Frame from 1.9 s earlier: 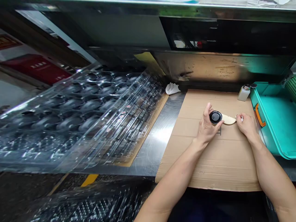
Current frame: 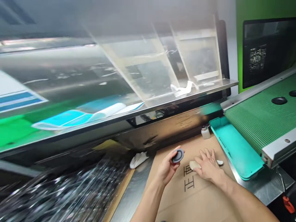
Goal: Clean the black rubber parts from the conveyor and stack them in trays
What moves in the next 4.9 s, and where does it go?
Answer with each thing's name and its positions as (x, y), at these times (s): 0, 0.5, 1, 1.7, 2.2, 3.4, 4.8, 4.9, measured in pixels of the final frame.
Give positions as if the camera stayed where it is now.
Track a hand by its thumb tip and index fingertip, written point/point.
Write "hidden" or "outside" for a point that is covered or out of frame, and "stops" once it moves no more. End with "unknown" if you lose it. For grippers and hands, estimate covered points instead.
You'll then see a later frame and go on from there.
black oval rubber part: (177, 156) (169, 176) (170, 174) (171, 177) (175, 174) (174, 174) (173, 177) (171, 178)
cream half-round sponge: (194, 165) (172, 183) (178, 172) (175, 172) (181, 166) (178, 163) hidden hidden
small white wiping cloth: (220, 163) (220, 163) (220, 163) (220, 163) (220, 163) (220, 163) (187, 165) (186, 166)
left hand: (179, 151)/(180, 146) (168, 167)/(174, 165) (171, 167)/(175, 166) (172, 167)/(179, 165) (172, 168)/(179, 164) (171, 167)/(179, 166) (168, 167)/(180, 167) (169, 169)/(179, 170)
right hand: (197, 167)/(196, 160) (172, 186)/(167, 181) (180, 177)/(176, 171) (174, 174)/(176, 164) (178, 173)/(181, 163) (176, 170)/(179, 161) (183, 164)/(183, 163) (181, 165)/(181, 165)

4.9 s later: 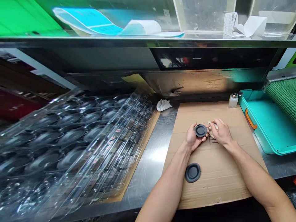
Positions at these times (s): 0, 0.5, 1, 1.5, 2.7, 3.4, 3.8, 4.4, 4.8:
black oval rubber part: (201, 131) (203, 136) (205, 137) (199, 135) (198, 129) (194, 119) stops
black oval rubber part: hidden hidden hidden hidden hidden outside outside (208, 126) (194, 132)
cream half-round sponge: hidden hidden hidden (211, 128) (206, 124) (212, 123) (214, 123) (215, 122) (199, 132)
small white wiping cloth: (213, 126) (212, 128) (211, 130) (210, 131) (238, 130) stops
left hand: (198, 123)/(208, 127) (202, 123)/(205, 136) (205, 123)/(209, 140) (198, 122)/(207, 134) (192, 120)/(199, 122) (218, 106)/(216, 100) outside (225, 120)/(217, 124) (193, 120)/(197, 125)
right hand: (212, 124)/(210, 124) (205, 130)/(204, 132) (206, 132)/(206, 134) (210, 130)/(209, 132) (205, 133)/(202, 127) (209, 131)/(210, 128) unknown

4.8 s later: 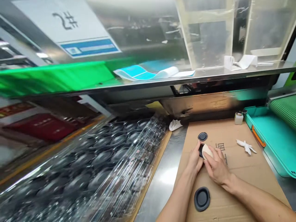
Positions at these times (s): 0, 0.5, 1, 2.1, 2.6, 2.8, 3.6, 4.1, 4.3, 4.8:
black oval rubber part: (202, 150) (206, 148) (210, 146) (208, 150) (206, 146) (200, 146) (211, 154) (212, 155) (213, 156) (210, 151)
cream half-round sponge: (207, 151) (210, 141) (207, 151) (212, 149) (215, 150) (225, 157) stops
small white wiping cloth: (247, 147) (247, 147) (247, 147) (247, 147) (247, 147) (247, 147) (216, 150) hidden hidden hidden
left hand: (201, 139)/(205, 144) (205, 142)/(212, 138) (205, 141)/(210, 136) (209, 142)/(217, 140) (203, 141)/(209, 139) (195, 141)/(200, 140) (209, 142)/(219, 154) (210, 143)/(217, 158) (211, 144)/(218, 159) (204, 140)/(213, 152)
right hand: (207, 160)/(202, 152) (209, 151)/(206, 145) (209, 153)/(204, 146) (213, 145)/(214, 139) (212, 151)/(212, 145) (224, 143)/(226, 141) (211, 151)/(212, 149) (215, 151)/(216, 156) (216, 152)/(218, 157) (212, 150)/(211, 150)

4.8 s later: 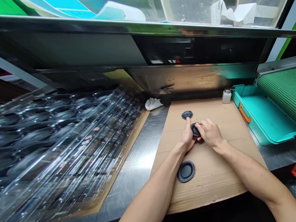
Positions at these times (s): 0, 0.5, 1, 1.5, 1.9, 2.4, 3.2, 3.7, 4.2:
black oval rubber part: (196, 129) (195, 129) (198, 132) (194, 129) (195, 127) (175, 195) (177, 205) (181, 176) (188, 169)
small white wiping cloth: hidden (199, 126) (199, 124) (198, 127) (216, 115) (220, 116) stops
left hand: (189, 114)/(199, 128) (190, 115)/(198, 126) (196, 118)/(200, 129) (191, 116)/(196, 126) (196, 118)/(199, 120) (188, 186)/(172, 189) (192, 188)/(166, 207) (191, 170)/(180, 163) (195, 180)/(189, 152)
right hand: (197, 125)/(197, 127) (198, 131)/(194, 130) (201, 127)/(200, 128) (198, 132)/(195, 131) (216, 115)/(214, 115) (219, 116)/(218, 115) stops

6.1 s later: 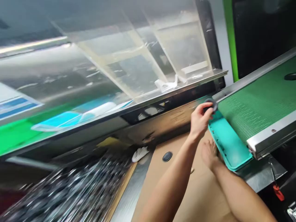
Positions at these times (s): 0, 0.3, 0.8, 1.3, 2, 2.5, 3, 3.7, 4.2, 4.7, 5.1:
black oval rubber part: (211, 105) (164, 156) (175, 163) (182, 165) (176, 163) (175, 158) (175, 160) (174, 162) (179, 159) (175, 161) (167, 161)
cream half-round sponge: hidden (179, 166) (173, 157) (179, 154) (163, 160) (165, 155) (161, 158) (159, 161) (165, 156) (155, 166) (162, 165)
small white wiping cloth: hidden (208, 149) (208, 149) (208, 149) (208, 149) (208, 149) (208, 149) (208, 149) (208, 149) (208, 149) (201, 144)
left hand: (213, 110)/(211, 106) (166, 155)/(162, 153) (170, 157)/(181, 153) (176, 158)/(185, 155) (174, 157)/(180, 152) (171, 155)/(176, 153) (171, 155)/(177, 153) (173, 155)/(177, 155) (173, 156)/(178, 155) (171, 156)/(176, 154) (162, 161)/(165, 154)
right hand: (200, 148)/(199, 145) (181, 174)/(181, 168) (178, 166)/(177, 156) (187, 158)/(187, 151) (177, 164)/(175, 159) (180, 159)/(177, 152) (177, 159)/(178, 153) (177, 158)/(182, 152) (181, 156)/(186, 151) (178, 161)/(182, 153) (199, 145)/(202, 144)

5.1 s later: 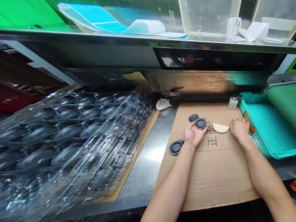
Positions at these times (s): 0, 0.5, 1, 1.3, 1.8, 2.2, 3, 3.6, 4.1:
black oval rubber part: (201, 123) (211, 131) (208, 128) (212, 130) (210, 135) (212, 137) (208, 131) (206, 130) (212, 136)
small white wiping cloth: (234, 122) (219, 128) (216, 127) (215, 127) (211, 128) (213, 130) (217, 128) (221, 127) hidden
left hand: (196, 121)/(201, 117) (205, 122)/(215, 125) (202, 122)/(213, 123) (208, 124)/(216, 122) (205, 122)/(218, 135) (209, 123)/(215, 141) (200, 120)/(212, 129) (199, 121)/(211, 127) (208, 123)/(212, 134)
right hand: (231, 122)/(232, 122) (213, 125)/(211, 125) (209, 130)/(205, 129) (214, 128)/(212, 127) (213, 130)/(211, 130) (214, 132)/(214, 135) (214, 127)/(211, 128) (216, 127)/(214, 128) (213, 129)/(211, 131)

